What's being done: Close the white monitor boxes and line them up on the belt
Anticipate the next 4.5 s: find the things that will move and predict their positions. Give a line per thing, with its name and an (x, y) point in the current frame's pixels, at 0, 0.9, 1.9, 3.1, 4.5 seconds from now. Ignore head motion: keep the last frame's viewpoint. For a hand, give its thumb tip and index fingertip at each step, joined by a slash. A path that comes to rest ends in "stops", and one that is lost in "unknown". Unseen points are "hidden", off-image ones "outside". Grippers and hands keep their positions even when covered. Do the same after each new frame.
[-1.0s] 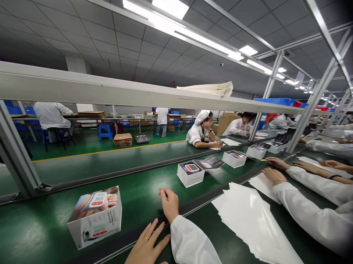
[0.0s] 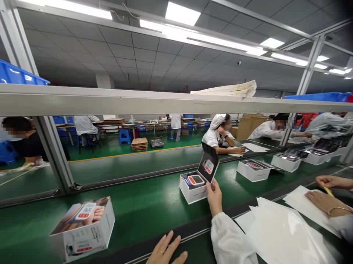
white monitor box: (194, 186) (180, 190) (170, 201) (133, 212) (133, 212)
white monitor box: (254, 170) (254, 170) (254, 170) (254, 170) (204, 184)
left hand: outside/(187, 250) outside/(187, 253) (165, 211)/(171, 185) outside/(203, 254) outside/(205, 257)
right hand: (208, 182)/(210, 177) (195, 186)/(192, 181) (180, 192)/(176, 190) (184, 190)/(179, 189) (216, 183)/(216, 182)

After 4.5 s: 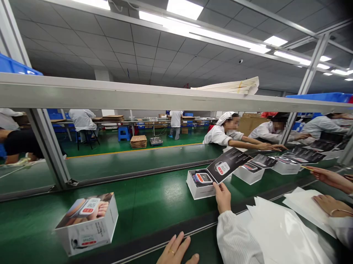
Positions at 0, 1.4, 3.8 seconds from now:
white monitor box: (201, 183) (176, 201) (109, 216)
white monitor box: (249, 172) (249, 172) (206, 183)
left hand: outside/(201, 255) (173, 209)/(181, 183) outside/(200, 240)
right hand: (214, 182)/(213, 181) (186, 188)/(182, 186) (216, 175)/(216, 182)

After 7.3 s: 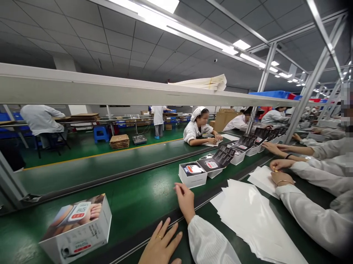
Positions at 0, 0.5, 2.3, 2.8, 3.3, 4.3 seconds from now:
white monitor box: (192, 175) (185, 178) (136, 208) hidden hidden hidden
white monitor box: (212, 167) (212, 167) hidden (175, 185) (170, 190) (140, 208)
left hand: (180, 259)/(185, 233) (180, 261)/(185, 234) (149, 206)/(151, 181) (162, 192)/(165, 172) (162, 215)/(170, 182) (159, 195)/(156, 180)
right hand: (179, 184)/(177, 184) (200, 173)/(199, 177) unknown

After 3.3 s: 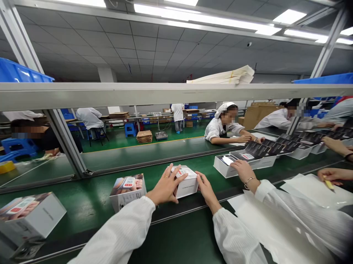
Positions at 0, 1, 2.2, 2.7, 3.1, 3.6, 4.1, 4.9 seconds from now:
white monitor box: (185, 181) (159, 190) (20, 219) stops
white monitor box: hidden hidden (218, 166) (211, 167) (186, 179) (167, 182) (159, 185) (121, 199)
left hand: (178, 203)/(186, 175) (176, 185)/(173, 171) (185, 235)/(192, 217) (186, 235)/(192, 218) (179, 214)/(185, 199) (166, 201)/(160, 179) (158, 196)/(166, 170) (131, 203)/(138, 176)
right hand: (213, 173)/(208, 170) (184, 185)/(181, 191) (222, 168)/(225, 170) (220, 166)/(235, 169) (198, 175)/(204, 169) (178, 181)/(179, 176) (174, 180)/(172, 178) (169, 187)/(165, 191)

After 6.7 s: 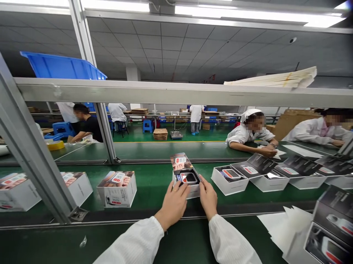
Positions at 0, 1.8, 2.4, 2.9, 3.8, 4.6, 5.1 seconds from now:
white monitor box: (186, 181) (139, 187) (99, 189) stops
white monitor box: (229, 179) hidden (190, 180) (174, 182) (127, 186) stops
white monitor box: (269, 180) (269, 180) (269, 180) (269, 180) (209, 179) (173, 186) (164, 187)
white monitor box: (305, 178) (305, 178) (305, 178) (305, 178) (305, 178) (305, 178) (250, 179)
left hand: (186, 200)/(192, 187) (148, 190)/(152, 166) (179, 194)/(176, 173) (166, 191)/(175, 168) (196, 190)/(196, 169) (164, 194)/(175, 169) (166, 193)/(171, 169)

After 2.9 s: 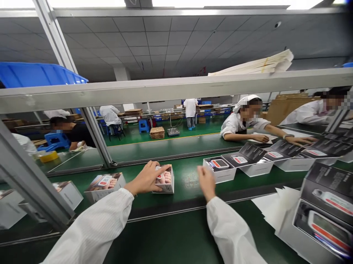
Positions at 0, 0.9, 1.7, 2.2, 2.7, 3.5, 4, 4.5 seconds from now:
white monitor box: (163, 179) (105, 189) stops
white monitor box: (220, 169) (202, 172) (161, 183) (151, 185) (114, 188) stops
white monitor box: (256, 166) (256, 166) (256, 166) (228, 169) (211, 170) (182, 183) (156, 186) (144, 182)
white monitor box: (293, 161) (293, 161) (293, 161) (293, 161) (293, 161) (293, 161) (293, 161) (219, 169)
left hand: (162, 188)/(169, 165) (192, 183)/(190, 163) (160, 192)/(169, 166) (162, 190)/(166, 166) (188, 191)/(194, 171) (180, 193)/(186, 168) (158, 192)/(164, 167) (186, 192)/(190, 169)
right hand: (200, 168)/(198, 169) (209, 172)/(206, 168) (234, 166)/(241, 166) unknown

